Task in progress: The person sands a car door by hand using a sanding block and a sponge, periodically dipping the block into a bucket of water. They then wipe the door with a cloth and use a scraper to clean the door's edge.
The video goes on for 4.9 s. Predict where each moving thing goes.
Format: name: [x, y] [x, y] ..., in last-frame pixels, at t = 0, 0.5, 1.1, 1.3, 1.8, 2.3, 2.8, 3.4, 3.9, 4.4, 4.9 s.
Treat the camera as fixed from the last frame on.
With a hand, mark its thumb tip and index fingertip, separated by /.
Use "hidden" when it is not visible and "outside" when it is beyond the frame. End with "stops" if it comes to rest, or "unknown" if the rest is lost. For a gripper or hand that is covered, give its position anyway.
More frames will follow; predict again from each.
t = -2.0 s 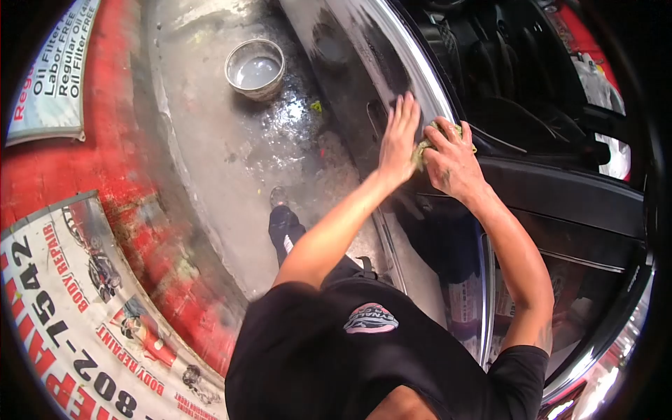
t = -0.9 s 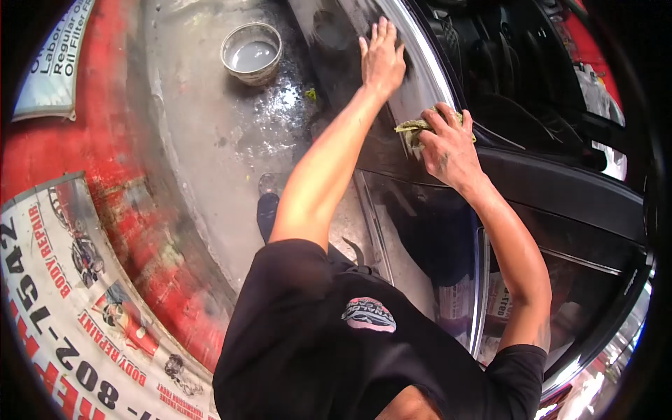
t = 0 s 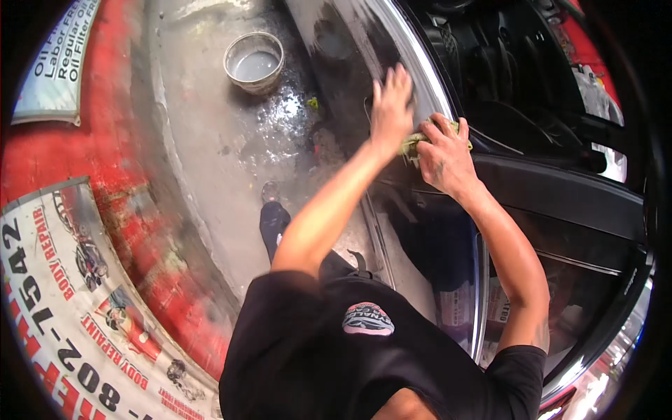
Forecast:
black sanding block: hidden hidden [365, 24] [396, 93] [385, 60] [373, 29] [375, 25] [397, 90] [384, 56] [371, 26] outside
left hand: [412, 93]/[406, 66] [411, 116]/[404, 89] [387, 34]/[373, 18] [411, 108]/[406, 79] [407, 87]/[405, 59] [397, 45]/[387, 25] [397, 44]/[385, 21] [410, 102]/[405, 74] [400, 62]/[386, 39] [393, 34]/[380, 12] [378, 8]/outside

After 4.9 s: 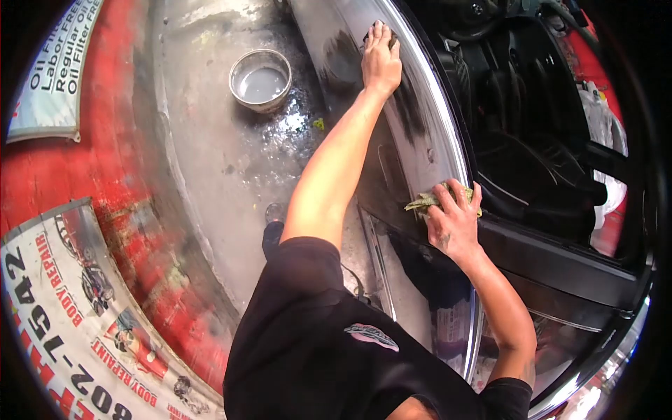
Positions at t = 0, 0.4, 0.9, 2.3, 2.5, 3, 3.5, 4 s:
yellow-green cloth: [431, 201] [431, 200] [431, 199] [389, 51] [396, 82] [440, 194] [443, 186] [438, 181]
black sanding block: [380, 39] [383, 40] [379, 35] [371, 189] [356, 181] [409, 157] [408, 146] hidden
left hand: [402, 51]/[388, 29] [407, 62]/[396, 39] [398, 49]/[386, 31] [372, 188]/[368, 170] [360, 177]/[353, 158] [425, 179]/[418, 147] [422, 155]/[414, 127] [410, 125]/[398, 98]

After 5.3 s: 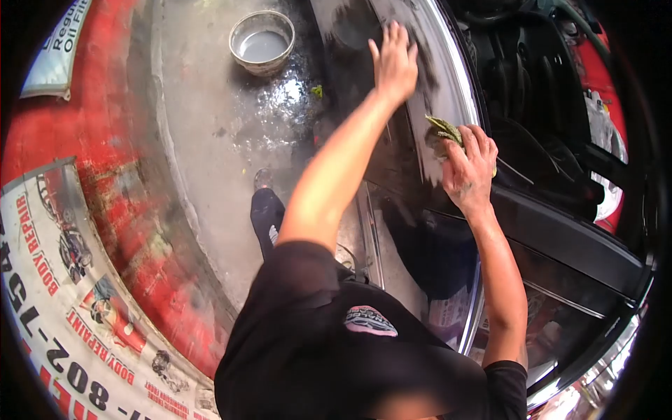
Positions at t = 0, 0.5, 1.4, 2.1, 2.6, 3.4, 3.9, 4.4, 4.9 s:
black sanding block: [397, 39] [394, 33] [407, 34] [413, 36] [409, 30] [401, 24] [407, 13] [414, 53] [419, 97]
left hand: [420, 60]/[406, 36] [417, 45]/[399, 24] [431, 55]/[419, 30] [432, 62]/[429, 37] [431, 49]/[422, 25] [423, 42]/[411, 19] [431, 36]/[419, 12] [437, 84]/[425, 53] [432, 118]/[437, 87]

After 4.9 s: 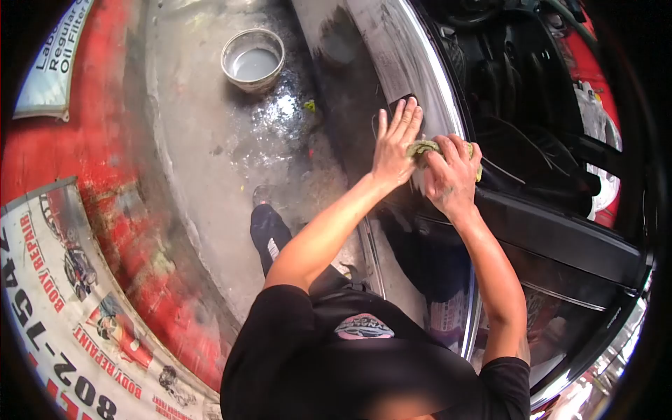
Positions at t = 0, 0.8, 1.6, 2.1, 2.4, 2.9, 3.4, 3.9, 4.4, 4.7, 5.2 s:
yellow-green cloth: [429, 150] [433, 152] [430, 147] [430, 149] [429, 148] [432, 149] [437, 145] [365, 15] [380, 72] [407, 165] [427, 181]
black sanding block: [403, 109] [411, 105] [404, 112] [399, 117] [381, 63] [406, 100] [374, 59] [230, 180] [174, 250] [168, 228] [170, 211]
left hand: [417, 129]/[419, 98] [428, 127]/[425, 94] [413, 98]/[401, 70] [414, 127]/[402, 99] [402, 81]/[387, 59] [421, 116]/[412, 82] [378, 65]/[374, 50] [179, 275]/[180, 274] [170, 249]/[170, 244] [167, 224]/[168, 220] [170, 210]/[164, 199]
right hand: [431, 169]/[431, 160] [431, 168]/[432, 158] [428, 170]/[433, 162] [429, 169]/[432, 161] [429, 166]/[432, 159] [429, 165]/[433, 159] [430, 167]/[429, 149] [372, 27]/[364, 21] [385, 96]/[379, 89] [403, 193]/[399, 180] [423, 205]/[420, 197]

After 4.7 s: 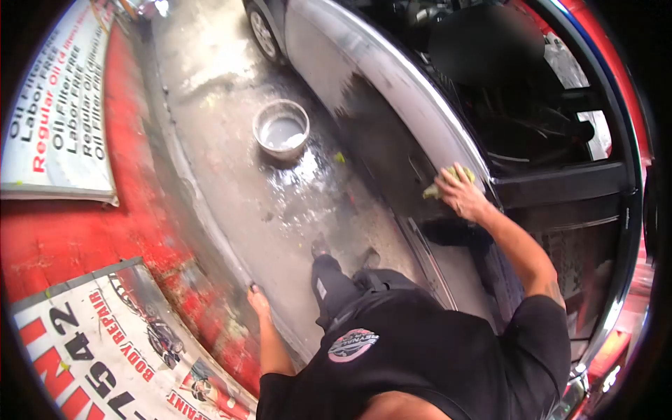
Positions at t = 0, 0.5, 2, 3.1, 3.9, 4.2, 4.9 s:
yellow-green cloth: [445, 182] [463, 188] [479, 177] [472, 182] [467, 179] [468, 177] [449, 150]
black sanding block: [254, 288] [259, 270] [426, 130] [448, 159] [428, 125] [398, 83] [386, 71]
left hand: [253, 285]/[252, 282] [260, 269]/[251, 262] [444, 138]/[428, 120] [458, 162]/[451, 140] [441, 127]/[429, 107] [418, 91]/[407, 75] [405, 80]/[394, 67]
right hand: [449, 202]/[443, 195] [465, 205]/[461, 200] [482, 198]/[479, 191] [481, 194]/[476, 186] [478, 192]/[475, 184] [477, 191]/[474, 184] [459, 170]/[450, 159]

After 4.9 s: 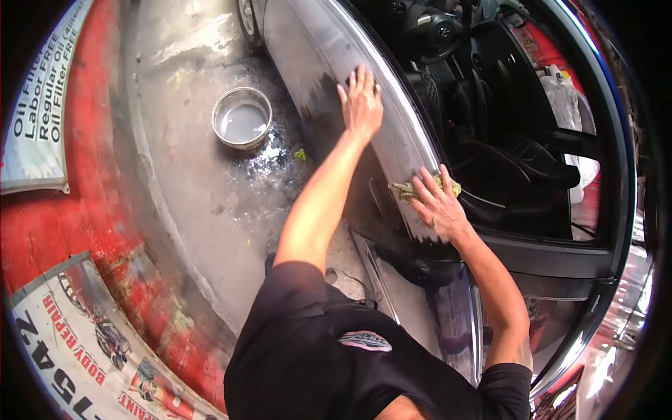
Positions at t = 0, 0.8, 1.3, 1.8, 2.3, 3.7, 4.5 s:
yellow-green cloth: [417, 189] [418, 188] [414, 190] [414, 188] [413, 189] [412, 182] [368, 132]
black sanding block: [361, 82] [354, 80] [343, 76] [348, 84] hidden [339, 98] hidden
left hand: [383, 97]/[373, 78] [380, 96]/[369, 76] [364, 83]/[352, 69] [367, 91]/[352, 75] [377, 111]/[362, 92] [346, 101]/[347, 89] [204, 312]/[209, 313]
right hand: [423, 214]/[415, 201] [419, 211]/[416, 200] [419, 210]/[415, 200] [418, 209]/[414, 199] [418, 209]/[414, 199] [414, 199]/[410, 192] [376, 151]/[368, 146]

